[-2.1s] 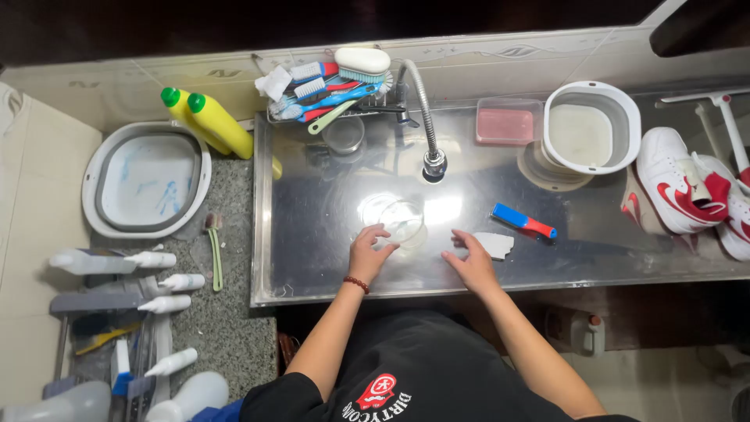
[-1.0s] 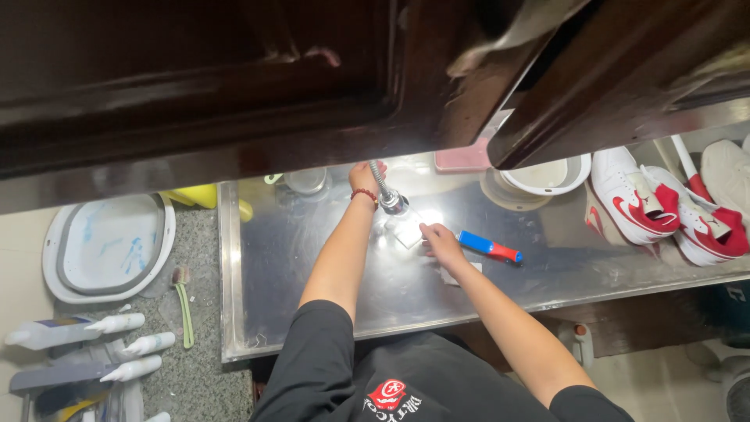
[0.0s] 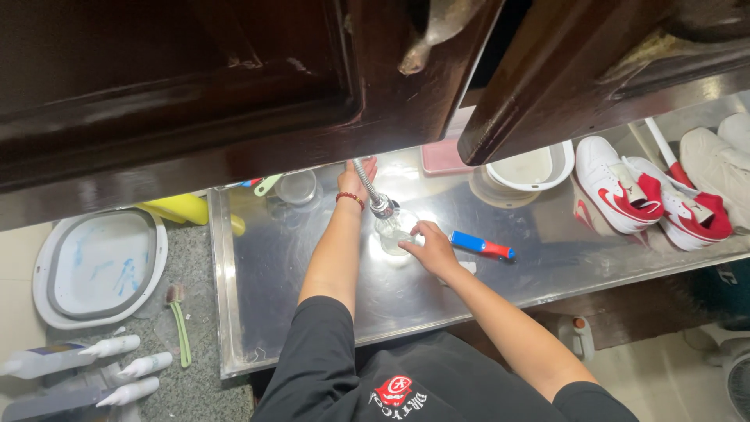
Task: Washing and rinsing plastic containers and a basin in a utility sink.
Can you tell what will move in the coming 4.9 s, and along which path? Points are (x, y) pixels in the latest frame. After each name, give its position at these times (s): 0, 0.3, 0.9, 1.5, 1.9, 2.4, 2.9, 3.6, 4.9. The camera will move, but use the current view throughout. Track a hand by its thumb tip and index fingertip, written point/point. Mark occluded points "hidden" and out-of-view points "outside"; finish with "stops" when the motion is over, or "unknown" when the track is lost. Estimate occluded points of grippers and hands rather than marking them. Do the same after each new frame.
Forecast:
clear round plastic container: (397, 230) (390, 227) (381, 231) (399, 234) (385, 233) (396, 236) (402, 240) (362, 262) (403, 230)
left hand: (348, 156)/(366, 158) (342, 161)/(361, 164) (360, 242)/(356, 233) (391, 220)/(385, 220) (360, 218)/(373, 215) (407, 241)/(389, 222) (389, 225)/(380, 225) (375, 280)/(332, 248) (381, 209)/(408, 217)
right hand: (400, 245)/(414, 235) (398, 245)/(408, 231) (388, 244)/(398, 232) (416, 224)/(398, 239) (390, 237)/(402, 231) (410, 230)/(416, 229) (418, 224)/(414, 224) (381, 211)/(385, 216) (409, 210)/(415, 206)

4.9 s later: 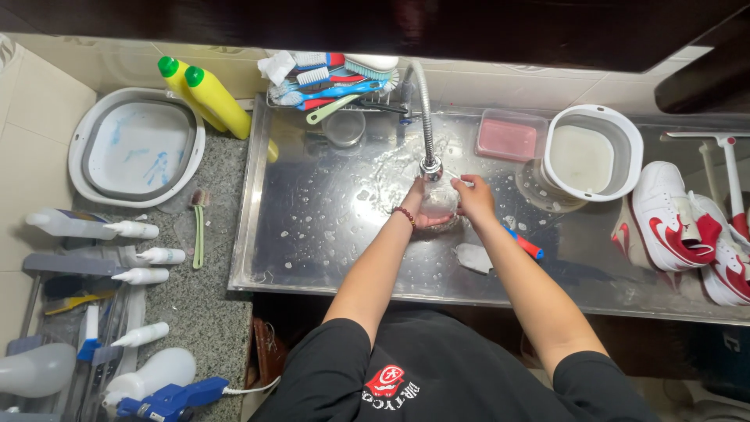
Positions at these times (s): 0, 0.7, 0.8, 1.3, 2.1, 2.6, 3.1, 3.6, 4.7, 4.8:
clear round plastic container: (438, 199) (333, 235) (328, 241) (334, 240) (350, 241) (347, 229) (340, 222) stops
clear round plastic container: (343, 127) (343, 127) (343, 131) (377, 177) (416, 210) (435, 198) (425, 197) (423, 208) (424, 196) (426, 195)
left hand: (424, 172)/(446, 188) (357, 249)/(318, 216) (352, 257)/(312, 224) (353, 260)/(313, 228) (365, 254)/(327, 220) (366, 252)/(324, 213) (389, 225)/(382, 206) (416, 188)/(413, 181) (404, 190)/(405, 183) (403, 188)/(404, 187)
right hand: (452, 180)/(459, 178) (361, 178)/(359, 161) (350, 174)/(354, 163) (388, 202)/(387, 195) (431, 226)/(432, 228) (442, 219)/(450, 216) (432, 220)/(440, 217) (444, 204)/(435, 209) (428, 215)/(436, 208) (431, 214)/(440, 209)

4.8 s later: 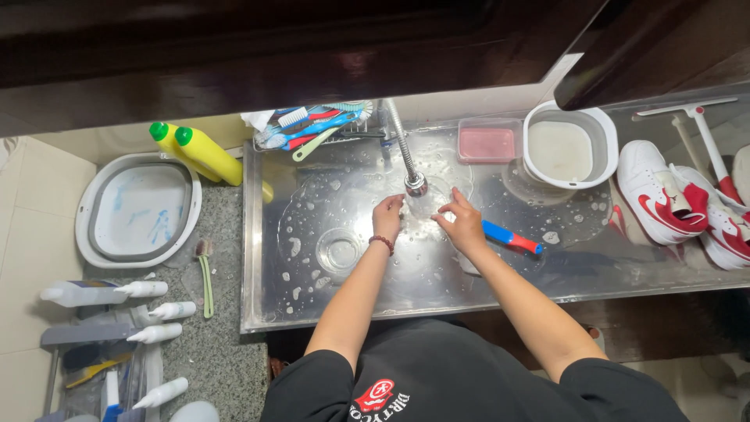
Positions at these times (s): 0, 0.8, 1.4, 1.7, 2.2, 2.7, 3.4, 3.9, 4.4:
clear round plastic container: (425, 199) (424, 199) (430, 201) (439, 205) (434, 217) (430, 223) (408, 253) (409, 220) (409, 220)
small white and grey collapsible basin: (570, 144) (570, 144) (570, 144) (570, 144) (570, 144) (570, 144) (580, 144) (575, 151) (492, 214)
small faucet handle: (389, 140) (388, 122) (381, 130) (380, 130) (379, 130) (405, 128) stops
left hand: (401, 197)/(403, 196) (394, 128)/(389, 127) (388, 126)/(379, 128) (389, 133)/(383, 129) (399, 134)/(379, 134) (420, 232)/(404, 216) (397, 280)/(368, 246) (375, 269)/(359, 245) (432, 236)/(413, 221)
right hand: (433, 217)/(441, 211) (440, 208)/(434, 217) (450, 210)/(441, 220) (449, 220)/(446, 226) (454, 226)/(444, 236) (439, 241)/(438, 238) (575, 181)/(571, 177) (583, 198)/(583, 191) (520, 246)/(517, 245)

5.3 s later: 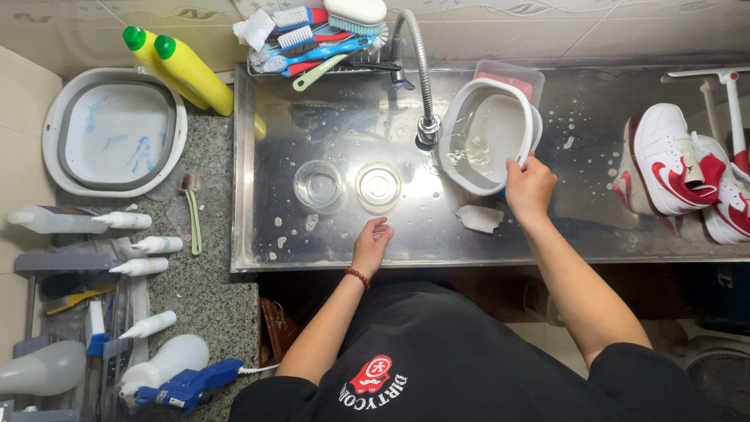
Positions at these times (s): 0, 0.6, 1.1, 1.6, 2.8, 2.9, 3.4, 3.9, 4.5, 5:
clear round plastic container: (319, 185) (319, 185) (319, 185) (319, 185) (307, 224) (311, 225) (331, 232) (335, 215) (344, 207) (351, 208)
clear round plastic container: (379, 185) (362, 190) (390, 195) (400, 201) hidden hidden hidden (406, 205) stops
small white and grey collapsible basin: (487, 136) (486, 127) (456, 154) (444, 169) (355, 202) (340, 199) (298, 208) (437, 220) (502, 159) (537, 155)
left hand: (391, 231)/(385, 220) (361, 208)/(349, 211) (387, 209)/(386, 218) (399, 211)/(398, 219) (313, 225)/(316, 233) (315, 225)/(320, 233) (325, 221)/(330, 227) (327, 216)/(330, 222) (327, 210)/(327, 217) (337, 213)/(330, 213)
right hand: (509, 160)/(515, 170) (519, 152)/(513, 155) (492, 179)/(488, 186) (476, 198)/(479, 192) (411, 223)/(412, 232) (397, 219)/(402, 221) (374, 233)/(383, 236) (496, 256)/(503, 255) (537, 185)/(529, 186) (585, 170)/(576, 172)

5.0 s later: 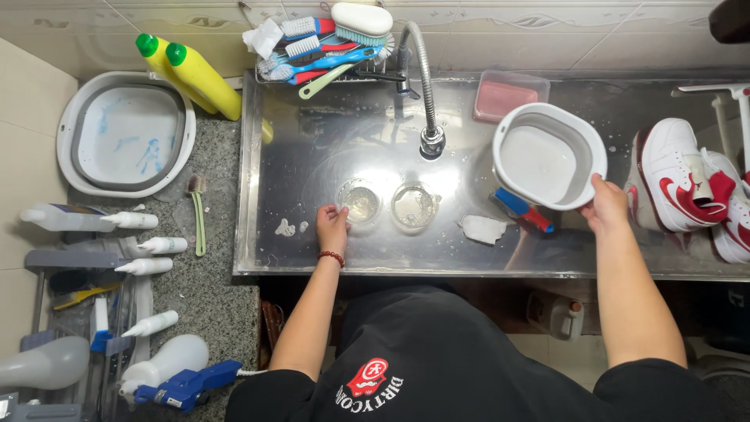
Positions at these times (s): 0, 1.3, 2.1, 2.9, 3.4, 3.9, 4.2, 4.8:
clear round plastic container: (414, 206) (414, 206) (417, 188) (428, 164) (428, 158) (429, 154) (426, 150) (440, 154)
small white and grey collapsible basin: (548, 156) (568, 162) stops
left hand: (346, 208)/(339, 208) (356, 226)/(354, 230) (396, 202)/(396, 208) (415, 156)/(408, 138) (414, 154)/(403, 139) (410, 154)/(398, 138) (412, 152)/(399, 135) (430, 156)/(425, 145)
right hand: (596, 173)/(587, 175) (411, 76)/(405, 83) (420, 99)/(420, 100) (414, 167)/(414, 155) (414, 165)/(411, 153) (432, 138)/(427, 140) (471, 137)/(486, 123) (441, 147)/(441, 151)

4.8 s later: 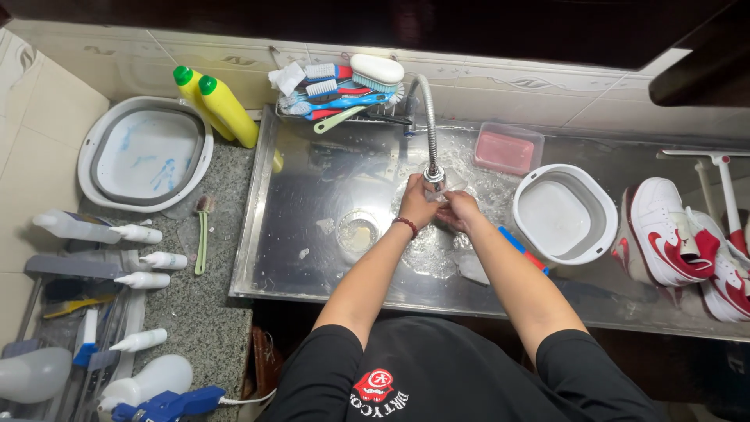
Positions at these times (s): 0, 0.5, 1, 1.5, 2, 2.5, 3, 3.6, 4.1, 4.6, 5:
clear round plastic container: (441, 197) (425, 199) (432, 194) (434, 202) (429, 208) (419, 204) (419, 203) (427, 202) (437, 203) (433, 206) (422, 206)
left hand: (436, 197)/(432, 187) (410, 193)/(409, 180) (416, 185)/(413, 184) (427, 187)/(424, 181) (419, 186)/(431, 186) (419, 177)/(427, 181) (415, 176)/(422, 178) (430, 191)/(423, 186) (427, 191)/(425, 189) (430, 199)/(425, 188) (421, 203)/(417, 186)
right hand: (444, 190)/(444, 194) (433, 196)/(435, 186) (451, 194)/(446, 183) (434, 204)/(431, 203) (435, 205)/(439, 204) (410, 204)/(410, 189) (427, 187)/(415, 186) (454, 188)/(451, 191) (449, 193)/(452, 184) (446, 196)/(449, 183) (433, 192)/(443, 170)

